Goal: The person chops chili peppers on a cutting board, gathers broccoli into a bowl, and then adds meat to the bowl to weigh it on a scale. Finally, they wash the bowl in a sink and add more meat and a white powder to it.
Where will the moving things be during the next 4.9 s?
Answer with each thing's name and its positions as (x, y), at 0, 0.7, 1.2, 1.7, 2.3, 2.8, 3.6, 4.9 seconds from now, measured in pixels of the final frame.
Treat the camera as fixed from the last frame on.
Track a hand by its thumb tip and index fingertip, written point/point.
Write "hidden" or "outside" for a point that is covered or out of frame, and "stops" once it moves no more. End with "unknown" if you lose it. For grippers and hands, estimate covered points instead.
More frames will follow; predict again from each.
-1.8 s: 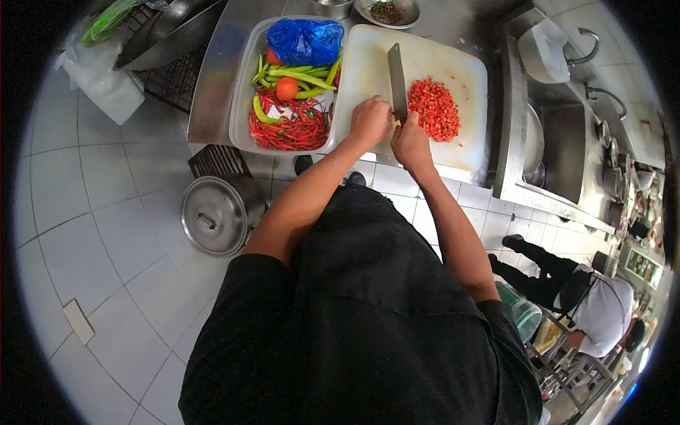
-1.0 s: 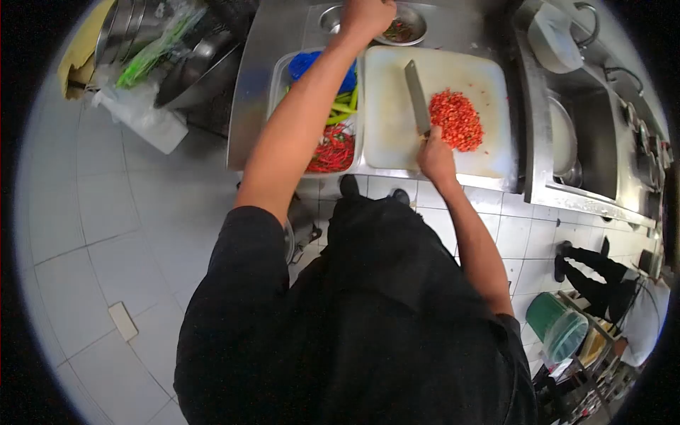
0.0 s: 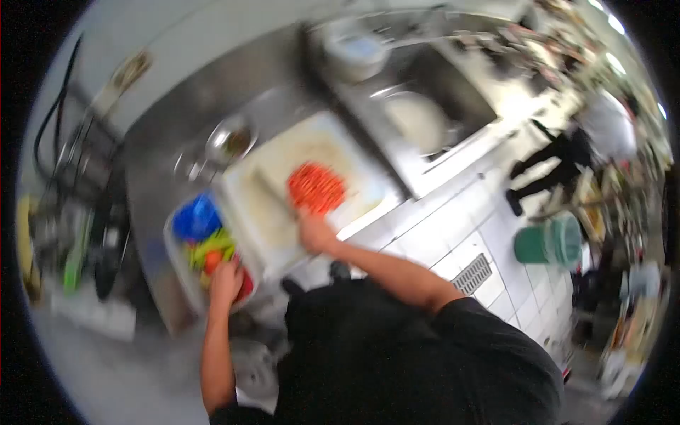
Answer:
red chili pepper: hidden (281, 213) (271, 230) (283, 231) (284, 227) stops
left hand: (241, 270)/(237, 267) (277, 215)/(274, 216) (272, 239)/(271, 237) (281, 238)/(280, 238) (281, 237)/(283, 237) (278, 230)/(280, 229) (281, 231)/(283, 229) (284, 231)/(285, 232)

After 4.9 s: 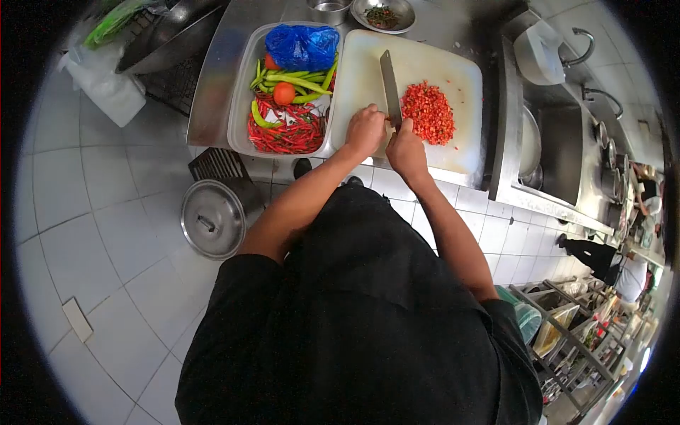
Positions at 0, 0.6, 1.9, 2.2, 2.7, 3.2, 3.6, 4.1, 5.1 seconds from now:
steel cleaver: (391, 89) (392, 87) (391, 94) (393, 95) (395, 96) (404, 98) (402, 97) (412, 100) (399, 87)
red chili pepper: hidden hidden hidden hidden hidden hidden (328, 79) (385, 118) (387, 121)
left hand: (380, 124)/(379, 125) (378, 124)/(380, 125) (282, 112)/(284, 106) (280, 115)/(285, 111) (283, 116)/(281, 119) (288, 121)/(286, 116) (322, 91)/(319, 84) (379, 123)/(378, 116) (365, 128)/(370, 126)
right hand: (398, 136)/(405, 129) (399, 131)/(405, 125) (397, 138)/(404, 132) (398, 140)/(405, 132) (398, 138)/(406, 133) (404, 140)/(412, 136) (404, 138)/(412, 135) (415, 140)/(423, 134) (406, 132)/(413, 126)

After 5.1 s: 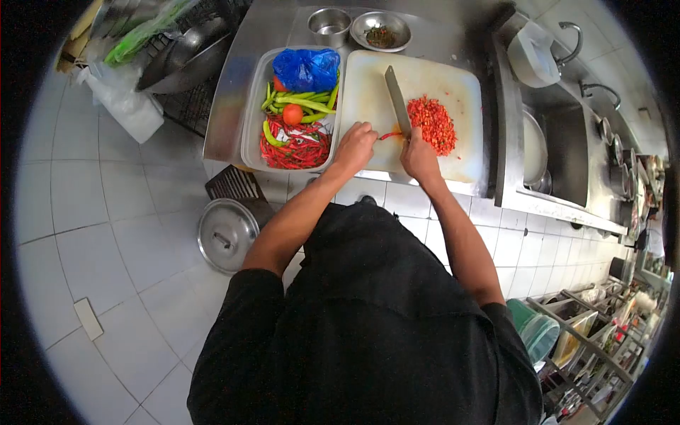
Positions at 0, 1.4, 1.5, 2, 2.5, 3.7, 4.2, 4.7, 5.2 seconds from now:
left hand: (369, 143)/(374, 141) (374, 141)/(380, 140) (373, 139)/(380, 138) (375, 134)/(383, 131) (376, 130)/(383, 127) (377, 136)/(384, 135) (377, 133)/(380, 133) (392, 25)/(396, 18) (300, 141)/(299, 138)

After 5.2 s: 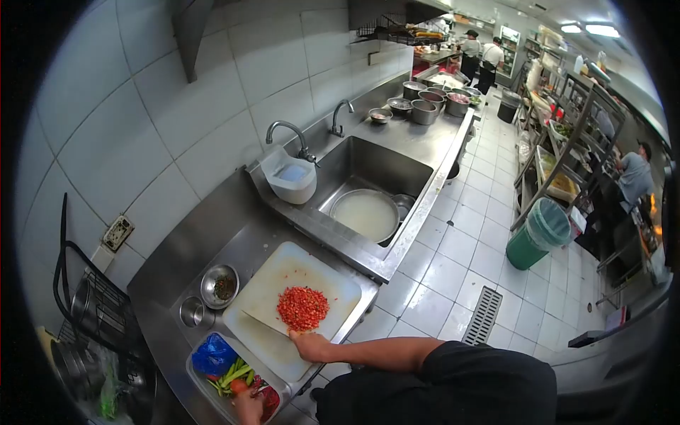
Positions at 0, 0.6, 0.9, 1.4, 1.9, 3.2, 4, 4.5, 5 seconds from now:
left hand: (257, 394)/(255, 393) (255, 402)/(257, 402) (228, 390)/(224, 384) (427, 255)/(425, 253) (493, 185)/(491, 186) (511, 115)/(510, 116) (528, 92)/(527, 92) (551, 101)/(550, 102) (561, 117)/(561, 117)
right hand: (302, 346)/(298, 337) (297, 355)/(289, 345) (300, 348)/(296, 340) (443, 247)/(438, 243) (515, 181)/(513, 182) (534, 154)/(533, 156) (529, 159)/(529, 159) (522, 153)/(523, 152) (546, 118)/(547, 121)

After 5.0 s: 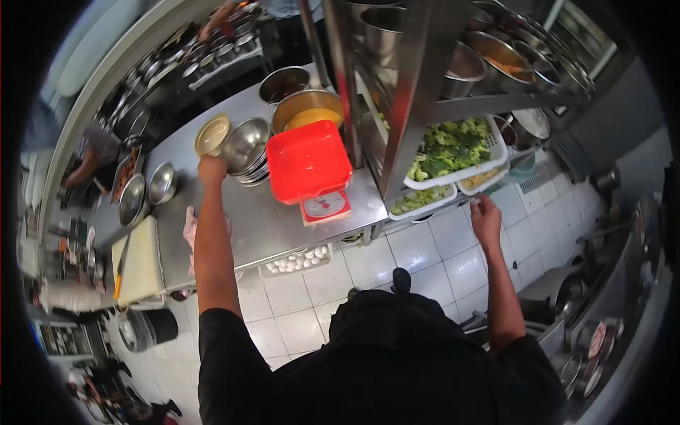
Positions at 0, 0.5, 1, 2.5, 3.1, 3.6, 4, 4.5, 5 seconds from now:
small steel mixing bowl: (244, 145) (212, 145) (338, 272) (478, 214) (480, 213) (485, 214) (489, 215) (525, 214) (555, 340)
broccoli floret: hidden hidden hidden (483, 221) (483, 221) (483, 221) (494, 225) (528, 226) (553, 344)
broccoli floret: hidden hidden hidden (498, 215) (498, 215) (498, 215) (514, 217) (545, 231) (556, 361)
broccoli floret: hidden hidden hidden hidden (448, 116) (495, 194) (481, 198) (533, 202) (572, 335)
left hand: (220, 162)/(218, 165) (188, 173)/(189, 173) (310, 321)/(303, 317) (461, 233)/(454, 233) (464, 232)/(455, 231) (466, 230)/(458, 227) (465, 232)/(462, 224) (507, 208)/(507, 202) (552, 321)/(555, 314)
right hand: (473, 202)/(474, 194) (466, 135)/(468, 118) (489, 137)/(489, 116) (464, 151)/(461, 135) (453, 129)/(460, 120) (505, 200)/(497, 174) (528, 173)/(523, 161) (604, 229)/(602, 227) (556, 423)/(558, 423)

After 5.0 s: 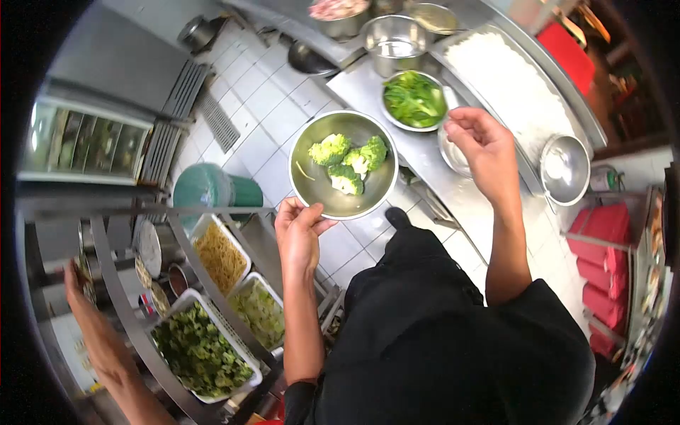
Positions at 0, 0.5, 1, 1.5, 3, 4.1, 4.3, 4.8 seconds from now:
small steel mixing bowl: (343, 165) (547, 174) (597, 277) (609, 338) outside outside outside outside
broccoli floret: (345, 180) (515, 178) (586, 277) (608, 341) outside hidden hidden hidden
broccoli floret: (367, 155) (533, 180) (593, 286) (609, 351) outside hidden hidden hidden
broccoli floret: (329, 150) (527, 147) (596, 262) (614, 332) outside hidden hidden hidden
left hand: (316, 204)/(309, 202) (493, 175)/(490, 166) (573, 261)/(575, 255) (606, 319)/(604, 317) (559, 414)/(560, 413) outside stops
right hand: (452, 129)/(453, 117) (568, 218)/(567, 210) (590, 297)/(589, 294) (601, 354)/(598, 356) outside outside outside outside

